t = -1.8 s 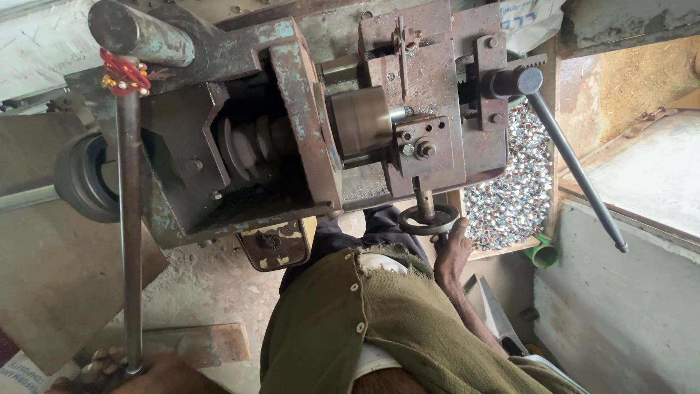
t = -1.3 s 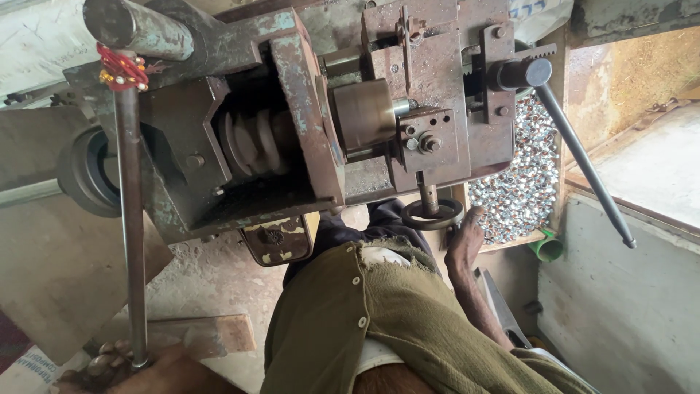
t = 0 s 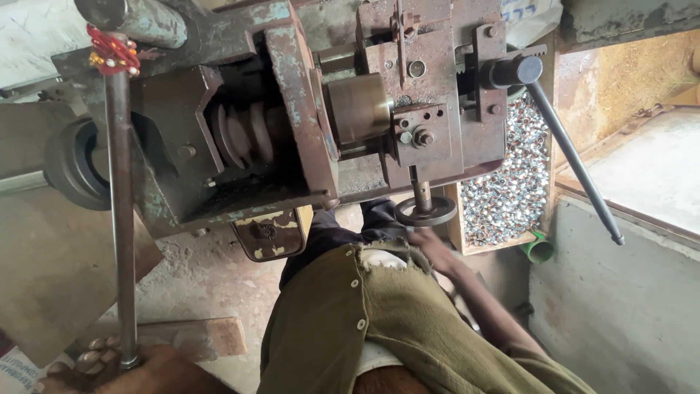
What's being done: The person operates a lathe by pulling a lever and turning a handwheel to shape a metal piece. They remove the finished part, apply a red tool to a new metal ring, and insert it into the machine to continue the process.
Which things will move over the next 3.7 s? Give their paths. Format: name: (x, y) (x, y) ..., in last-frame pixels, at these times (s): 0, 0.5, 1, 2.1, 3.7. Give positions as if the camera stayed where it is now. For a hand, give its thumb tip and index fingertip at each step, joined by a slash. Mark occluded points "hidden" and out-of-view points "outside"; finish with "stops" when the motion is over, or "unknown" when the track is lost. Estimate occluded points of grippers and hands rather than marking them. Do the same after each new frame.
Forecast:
right hand: (419, 231)/(416, 227) (424, 213)/(422, 207) (406, 228)/(408, 217) (483, 216)/(460, 238) (416, 208)/(415, 206)

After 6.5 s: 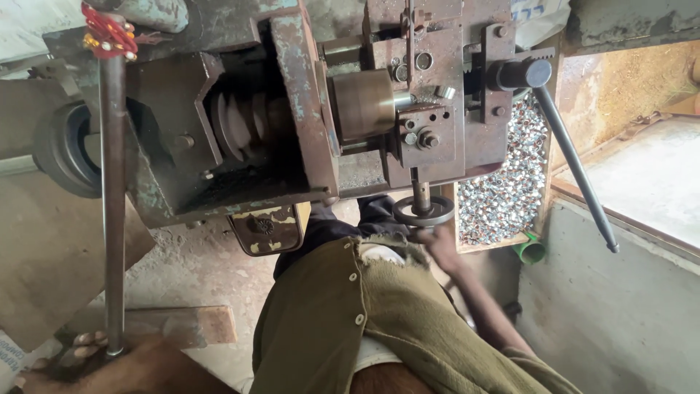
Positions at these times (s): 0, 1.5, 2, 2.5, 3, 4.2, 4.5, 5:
long steel lever with red thread: (114, 194) hidden hidden (117, 191) (125, 194) (130, 186) stops
right hand: (417, 227)/(414, 221) (426, 215)/(420, 224) (421, 232)/(409, 225) (407, 225)/(408, 214) (410, 223)/(412, 218) (421, 209)/(420, 210) (404, 227)/(398, 219) (413, 232)/(412, 223)

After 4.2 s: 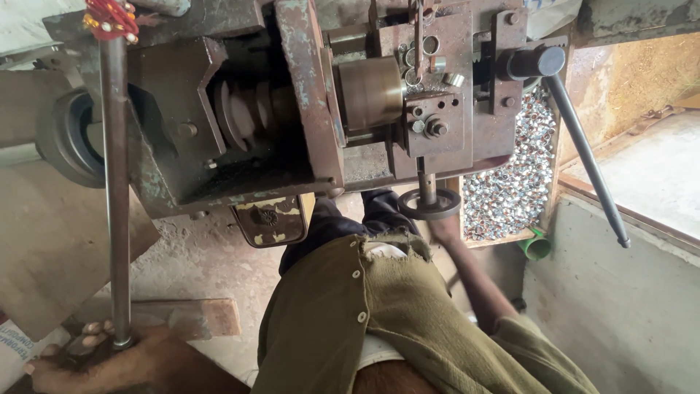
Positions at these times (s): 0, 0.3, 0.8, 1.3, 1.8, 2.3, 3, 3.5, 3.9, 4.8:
left hand: (98, 342)/(38, 368) (113, 319)/(48, 368) (87, 339)/(30, 369) (92, 333)/(29, 373) (83, 355)/(47, 354) (110, 329)/(39, 369) (117, 342)/(60, 376) (114, 345)/(55, 376) (95, 334)/(31, 369) (85, 346)/(22, 383)
right hand: (420, 203)/(420, 205) (403, 222)/(397, 213) (412, 227)/(411, 217) (436, 216)/(425, 221) (484, 203)/(458, 225) (407, 214)/(405, 218) (422, 204)/(416, 209) (409, 206)/(411, 209) (451, 211)/(448, 200) (477, 202)/(455, 226)

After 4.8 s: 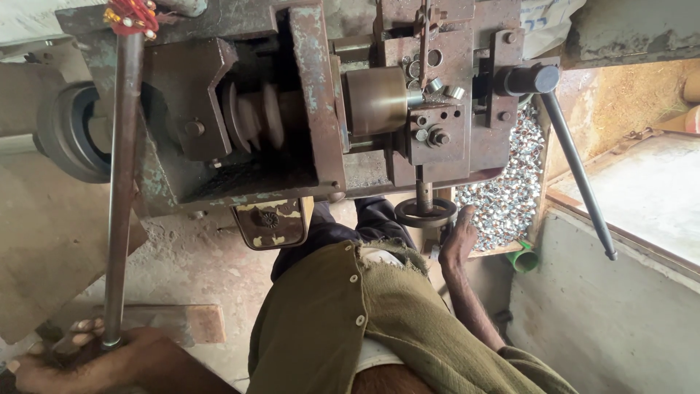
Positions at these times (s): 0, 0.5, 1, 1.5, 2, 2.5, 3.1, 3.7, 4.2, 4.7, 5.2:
left hand: (83, 330)/(18, 363) (57, 353)/(46, 335) (98, 329)/(53, 349) (84, 319)/(19, 350) (31, 360)/(51, 335) (85, 319)/(26, 354) (88, 322)/(31, 353) (97, 322)/(39, 360) (93, 322)/(32, 353) (95, 328)/(26, 358) (99, 322)/(37, 351)
right hand: (474, 211)/(451, 234) (401, 219)/(404, 222) (398, 220)/(398, 215) (424, 229)/(423, 223) (449, 217)/(428, 228) (475, 208)/(450, 229) (441, 212)/(438, 221) (416, 214)/(415, 218) (413, 239)/(409, 221) (476, 209)/(447, 226) (444, 214)/(435, 226)

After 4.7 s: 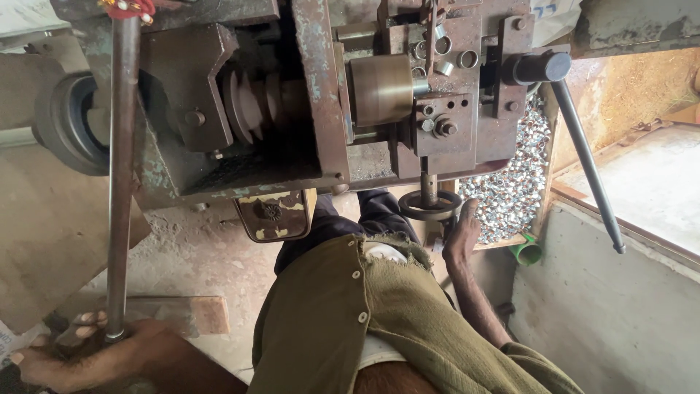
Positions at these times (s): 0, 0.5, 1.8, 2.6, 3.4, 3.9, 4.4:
long steel lever with red thread: (120, 170) (123, 168) (124, 165) (120, 168) (120, 167) (137, 168) (118, 166)
left hand: (87, 326)/(16, 357) (92, 320)/(28, 350) (92, 318)/(25, 344) (87, 320)/(21, 353) (91, 323)/(31, 350) (114, 314)/(59, 351) (82, 319)/(20, 349)
right hand: (477, 204)/(447, 220) (445, 208)/(435, 220) (431, 210)/(431, 206) (482, 203)/(456, 223) (450, 215)/(442, 219) (412, 211)/(417, 204) (418, 204)/(415, 202)

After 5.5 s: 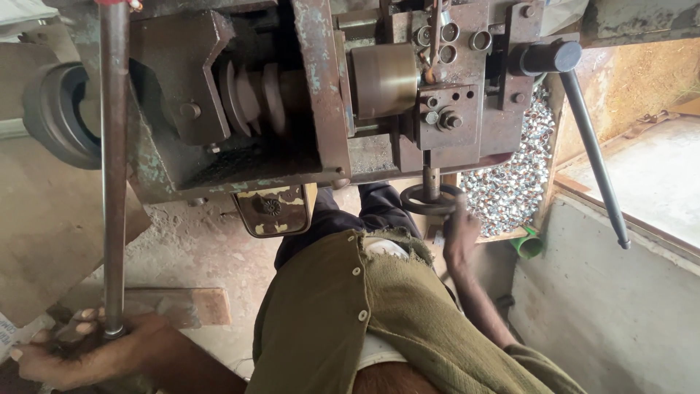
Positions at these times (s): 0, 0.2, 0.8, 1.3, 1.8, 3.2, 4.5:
left hand: (85, 317)/(23, 349) (83, 313)/(24, 349) (112, 311)/(37, 353) (75, 320)/(8, 356) (82, 322)/(13, 352) (104, 311)/(47, 349) (80, 319)/(9, 349)
right hand: (463, 197)/(446, 219) (406, 205)/(406, 210) (423, 207)/(412, 202) (446, 203)/(444, 199) (468, 197)/(440, 201) (424, 200)/(413, 193) (483, 200)/(452, 212)

